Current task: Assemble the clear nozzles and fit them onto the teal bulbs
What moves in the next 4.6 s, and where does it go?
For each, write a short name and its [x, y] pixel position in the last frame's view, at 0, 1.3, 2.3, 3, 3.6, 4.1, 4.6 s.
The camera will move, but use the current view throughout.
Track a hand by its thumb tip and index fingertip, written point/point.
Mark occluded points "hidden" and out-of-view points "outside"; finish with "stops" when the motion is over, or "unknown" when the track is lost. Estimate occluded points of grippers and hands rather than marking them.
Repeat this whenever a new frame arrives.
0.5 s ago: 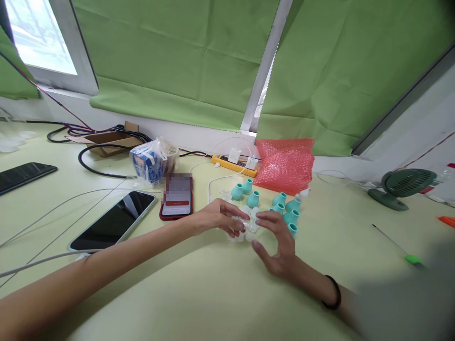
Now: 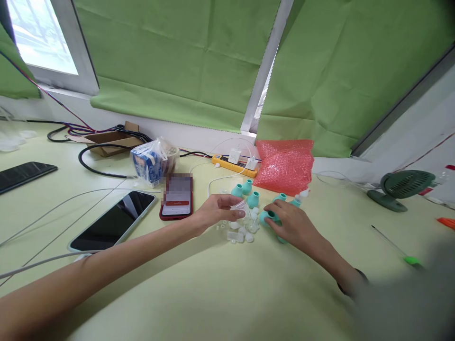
teal bulb: [267, 219] hidden [239, 239] [237, 234] [231, 217] [226, 202] [228, 214]
clear nozzle body: [239, 206] [245, 240] [255, 236] [248, 233] [245, 235] [236, 197] [240, 217]
left hand: [247, 215]/[247, 206] [238, 256]/[248, 235] [245, 245]/[246, 242] [237, 238]/[230, 239] [231, 236]/[230, 235] [235, 204]/[234, 195] [242, 222]/[237, 216]
right hand: [268, 217]/[266, 212] [250, 243]/[247, 237] [266, 245]/[257, 234] [252, 232]/[248, 233] [247, 232]/[244, 237] [246, 234]/[242, 221] [249, 231]/[246, 223]

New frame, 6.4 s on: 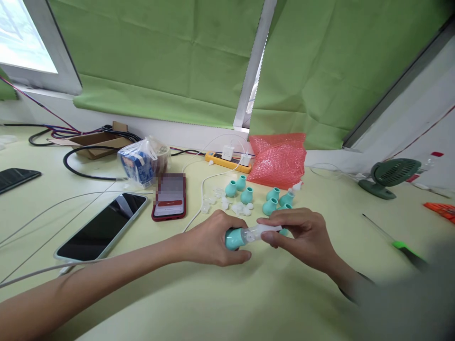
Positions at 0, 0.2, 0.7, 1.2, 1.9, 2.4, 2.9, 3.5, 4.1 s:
teal bulb: [235, 240] [237, 241] [289, 226] [294, 218] [298, 213] stops
clear nozzle body: [249, 235] [251, 236] [303, 203] stops
white nozzle tip: [266, 230] [260, 231] [310, 194] hidden hidden [311, 198] stops
clear nozzle body: hidden hidden hidden hidden hidden hidden [231, 219] [235, 233] [235, 229]
left hand: [249, 254]/[241, 250] [254, 251]/[242, 254] [253, 230]/[257, 232] [220, 246]/[220, 236] [223, 225]/[218, 222] [226, 230]/[233, 220] [213, 224]/[212, 220] [221, 218]/[222, 219] [229, 231]/[235, 227]
right hand: [261, 236]/[256, 228] [261, 225]/[259, 235] [304, 181]/[302, 191] unknown

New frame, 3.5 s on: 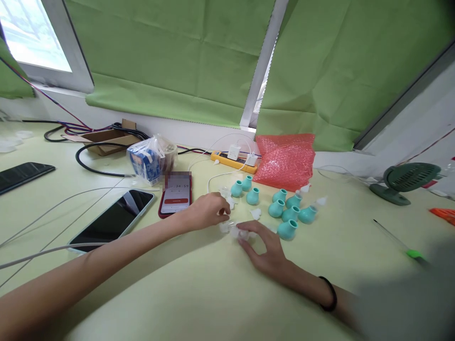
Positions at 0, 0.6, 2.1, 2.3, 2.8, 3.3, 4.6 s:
teal bulb: [287, 229] [287, 229] [287, 229] [287, 229] [287, 229] [287, 229] [297, 232]
clear nozzle body: [242, 233] [241, 230] [242, 231] [244, 228] [245, 232] [299, 222] [303, 222]
left hand: [227, 217]/[228, 218] [236, 231]/[242, 227] [239, 238]/[249, 230] [242, 235]/[252, 226] [250, 233]/[255, 223] [249, 221]/[255, 219] [306, 244]/[292, 225]
right hand: [244, 242]/[237, 233] [242, 236]/[245, 222] [244, 235]/[251, 227] [247, 236]/[253, 226] [247, 240]/[247, 233] [302, 224]/[297, 221] [305, 222]/[301, 222]

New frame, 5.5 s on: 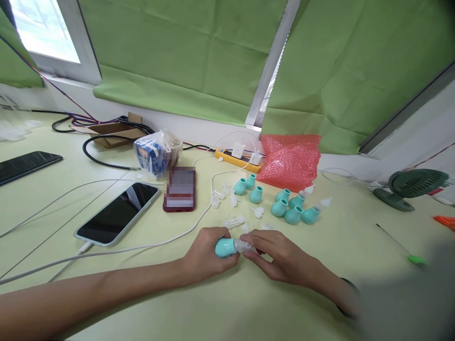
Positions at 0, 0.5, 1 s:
teal bulb: [225, 248] [228, 255] [228, 264]
clear nozzle body: [241, 245] [242, 254] [242, 260]
left hand: [235, 253]/[231, 252] [234, 259]/[233, 258] [237, 268]/[235, 263]
right hand: [249, 254]/[239, 246] [246, 261]/[250, 268] [245, 273]/[247, 276]

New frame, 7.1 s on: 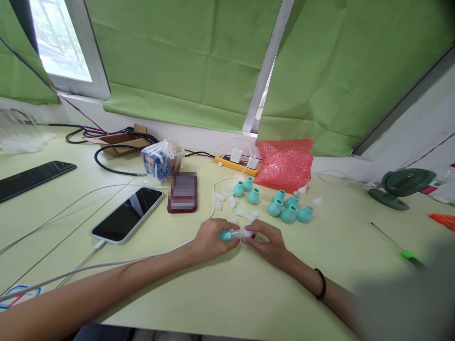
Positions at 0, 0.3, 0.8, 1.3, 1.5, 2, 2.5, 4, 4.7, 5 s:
teal bulb: [225, 236] [225, 237] [226, 244] [226, 250] [226, 246] [228, 239] [230, 246] [282, 219] stops
clear nozzle body: [236, 234] [237, 235] [236, 241] [237, 245] [237, 241] [238, 234] [243, 240] [289, 211] stops
white nozzle tip: [246, 233] [246, 234] [244, 240] [245, 242] [246, 237] [246, 231] [251, 236] [293, 206] stops
left hand: [239, 238]/[241, 230] [242, 241]/[243, 234] [239, 244]/[239, 239] [240, 248]/[241, 239] [240, 244]/[242, 236] [239, 239]/[240, 230] [241, 249]/[245, 232] [243, 237]/[247, 230] [232, 223]/[242, 217] [231, 217]/[240, 214]
right hand: [245, 239]/[245, 233] [245, 243]/[242, 231] [245, 242]/[241, 239] [244, 243]/[245, 245] [243, 237]/[242, 237] [250, 226]/[246, 231] [259, 228]/[255, 236] [249, 233]/[240, 220] [252, 225]/[246, 220] [253, 226]/[248, 222]

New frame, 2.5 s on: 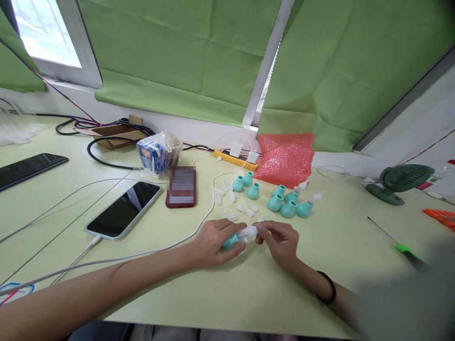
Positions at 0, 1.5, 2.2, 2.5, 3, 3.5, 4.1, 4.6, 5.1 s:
teal bulb: [230, 242] [282, 214] stops
clear nozzle body: [242, 235] [289, 207] stops
white nozzle tip: [251, 232] [294, 202] stops
left hand: [242, 245]/[246, 227] [243, 233]/[247, 225] [232, 219]/[242, 212] [231, 213]/[240, 210] [232, 217]/[246, 214] [237, 221]/[247, 214] [232, 219]/[242, 210] [233, 218]/[241, 209] [239, 228]/[248, 218]
right hand: [260, 224]/[256, 232] [249, 228]/[240, 216] [252, 220]/[246, 215] [253, 222]/[248, 218] [248, 224]/[243, 216] [252, 223]/[249, 217] [249, 226]/[244, 220] [251, 221]/[247, 221] [252, 225]/[247, 223]

